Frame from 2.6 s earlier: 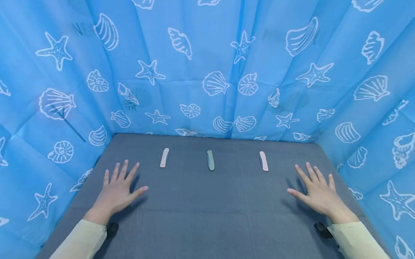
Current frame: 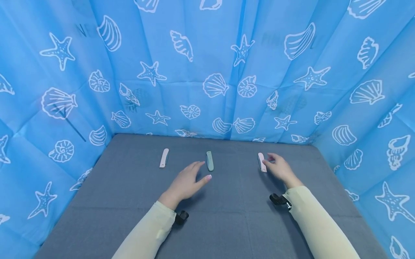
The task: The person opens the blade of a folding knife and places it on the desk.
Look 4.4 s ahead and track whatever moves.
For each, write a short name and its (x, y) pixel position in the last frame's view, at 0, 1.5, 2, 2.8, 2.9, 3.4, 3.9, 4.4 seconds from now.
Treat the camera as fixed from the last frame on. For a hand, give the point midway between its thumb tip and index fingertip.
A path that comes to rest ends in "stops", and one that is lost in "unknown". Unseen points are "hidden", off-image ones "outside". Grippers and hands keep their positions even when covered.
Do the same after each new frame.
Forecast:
pink folding knife: (262, 162) (259, 162) (256, 163) (251, 164) stops
left hand: (211, 169) (236, 163) (243, 162) (251, 161) stops
right hand: (270, 157) (263, 166) (259, 165) (254, 167) (254, 167) (253, 168) (254, 163) (254, 161)

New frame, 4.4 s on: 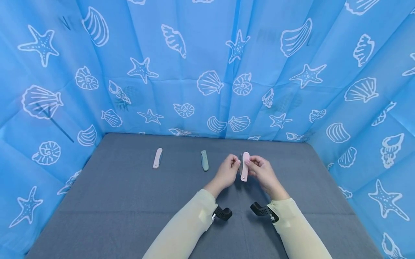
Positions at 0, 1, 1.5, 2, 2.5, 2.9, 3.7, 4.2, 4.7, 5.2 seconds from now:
pink folding knife: (245, 166) (246, 164) (247, 166) (246, 167) (246, 167) (246, 166) (247, 163) (246, 161) (245, 158) (243, 157)
left hand: (244, 162) (236, 158) (236, 158) (236, 160) (235, 159) (235, 158) (232, 155) (230, 153) (228, 153) (227, 155)
right hand: (250, 161) (255, 158) (255, 158) (255, 158) (256, 158) (257, 157) (262, 155) stops

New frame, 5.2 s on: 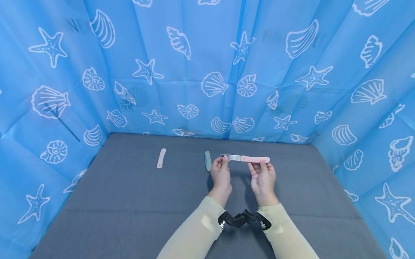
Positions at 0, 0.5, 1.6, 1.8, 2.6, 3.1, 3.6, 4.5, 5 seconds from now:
pink folding knife: (246, 159) (250, 157) (266, 157) (268, 156) (266, 164) stops
left hand: (230, 157) (235, 156) (231, 157) (225, 156) (210, 156) (209, 156) (211, 158) (213, 164) (214, 164)
right hand: (268, 159) (273, 157) (287, 156) (287, 156) (286, 162) (286, 164) (286, 166) (294, 165) (290, 165)

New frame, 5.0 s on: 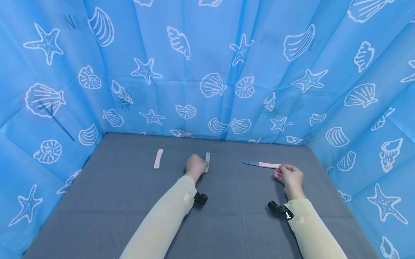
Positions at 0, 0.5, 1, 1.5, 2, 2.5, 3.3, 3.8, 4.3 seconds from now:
green folding knife: (207, 161) (208, 162) (212, 160) (220, 160) (224, 165) (223, 170) (224, 168) (222, 162) (216, 163)
left hand: (211, 164) (209, 164) (212, 161) (219, 162) (224, 166) (224, 170) (224, 172) (217, 166) (211, 158)
right hand: (286, 165) (280, 164) (268, 161) (252, 157) (239, 156) (233, 158) (236, 159) (236, 162) (227, 172)

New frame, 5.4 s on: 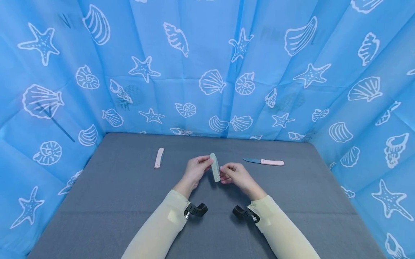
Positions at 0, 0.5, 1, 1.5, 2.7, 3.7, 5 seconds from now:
left hand: (216, 157) (219, 159) (220, 158) (219, 159) (218, 160) (202, 155) (201, 159)
right hand: (224, 170) (225, 161) (223, 162) (223, 164) (223, 163) (232, 158) (233, 158)

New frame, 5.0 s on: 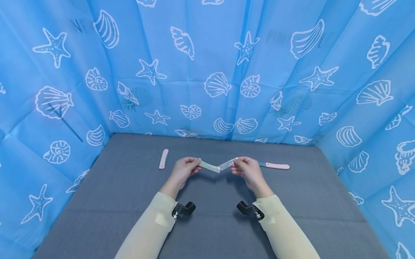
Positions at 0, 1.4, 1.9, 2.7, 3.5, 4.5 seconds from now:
green folding knife: (215, 169) (216, 159) (217, 159) (214, 159) stops

